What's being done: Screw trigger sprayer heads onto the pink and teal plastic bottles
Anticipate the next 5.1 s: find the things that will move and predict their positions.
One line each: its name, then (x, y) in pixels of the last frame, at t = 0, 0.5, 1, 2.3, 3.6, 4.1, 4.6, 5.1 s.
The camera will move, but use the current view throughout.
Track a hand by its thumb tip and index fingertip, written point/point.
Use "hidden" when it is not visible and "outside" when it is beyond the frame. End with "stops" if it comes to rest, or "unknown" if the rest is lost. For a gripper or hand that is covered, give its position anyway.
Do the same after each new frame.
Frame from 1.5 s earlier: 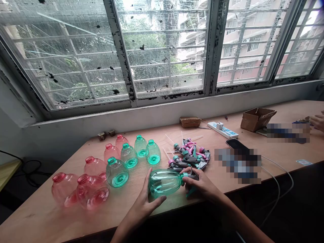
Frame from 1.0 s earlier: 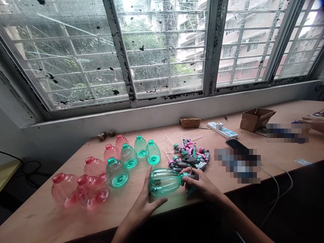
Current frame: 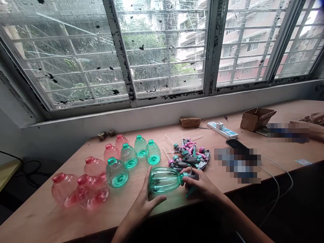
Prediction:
teal plastic bottle: (165, 181) (164, 181) (165, 180) (166, 180) (164, 182) (167, 189) (164, 185) (168, 176)
grey and teal trigger sprayer head: (191, 180) (191, 179) (191, 179) (193, 180) (194, 181) (196, 190) (190, 170) (183, 154)
left hand: (164, 192)/(151, 166) (163, 192)/(151, 166) (164, 194)/(151, 166) (161, 187)/(157, 169) (158, 187)/(156, 170) (168, 200)/(153, 171) (163, 203)/(154, 170) (169, 202)/(157, 170)
right hand: (183, 178)/(183, 175) (184, 179)/(182, 175) (183, 178)/(182, 175) (183, 177)/(184, 175) (182, 187)/(181, 179) (191, 181)/(188, 181) (217, 185)/(191, 175) (179, 181)/(180, 163)

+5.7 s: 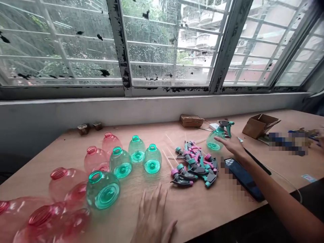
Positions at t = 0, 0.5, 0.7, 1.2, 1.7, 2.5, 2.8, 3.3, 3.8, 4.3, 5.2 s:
teal plastic bottle: (152, 159) (152, 159) (152, 159) (154, 165) (153, 184) (156, 182) (165, 187) (171, 200) stops
grey and teal trigger sprayer head: (210, 177) (210, 177) (210, 177) (197, 172) (207, 176) (217, 179) (217, 180) (203, 194) (203, 199) stops
left hand: (171, 218)/(168, 190) (172, 219)/(168, 190) (173, 198)/(158, 173) (165, 166)/(155, 147) (163, 200)/(145, 180) (156, 203)/(154, 181) (163, 211)/(167, 188) (172, 214)/(163, 192) (167, 211)/(160, 184) (167, 214)/(151, 181) (180, 236)/(156, 180)

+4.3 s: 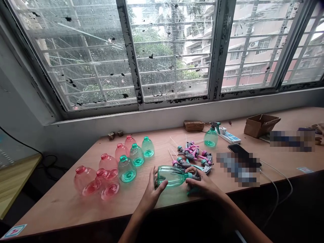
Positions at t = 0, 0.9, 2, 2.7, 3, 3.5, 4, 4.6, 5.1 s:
left hand: (165, 180)/(156, 165) (172, 191)/(159, 163) (172, 191)/(160, 164) (171, 189)/(159, 164) (170, 189)/(158, 165) (171, 188)/(158, 165) (169, 186)/(156, 165) (170, 188)/(158, 166) (171, 190)/(157, 164)

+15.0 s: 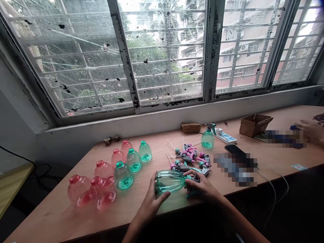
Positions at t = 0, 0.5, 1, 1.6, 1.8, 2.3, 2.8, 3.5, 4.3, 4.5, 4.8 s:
left hand: (168, 190)/(156, 169) (169, 191)/(157, 167) (160, 185)/(158, 171) (162, 184)/(160, 170) (162, 185)/(160, 171) (163, 186)/(161, 172) (163, 186)/(160, 171) (170, 195)/(160, 171) stops

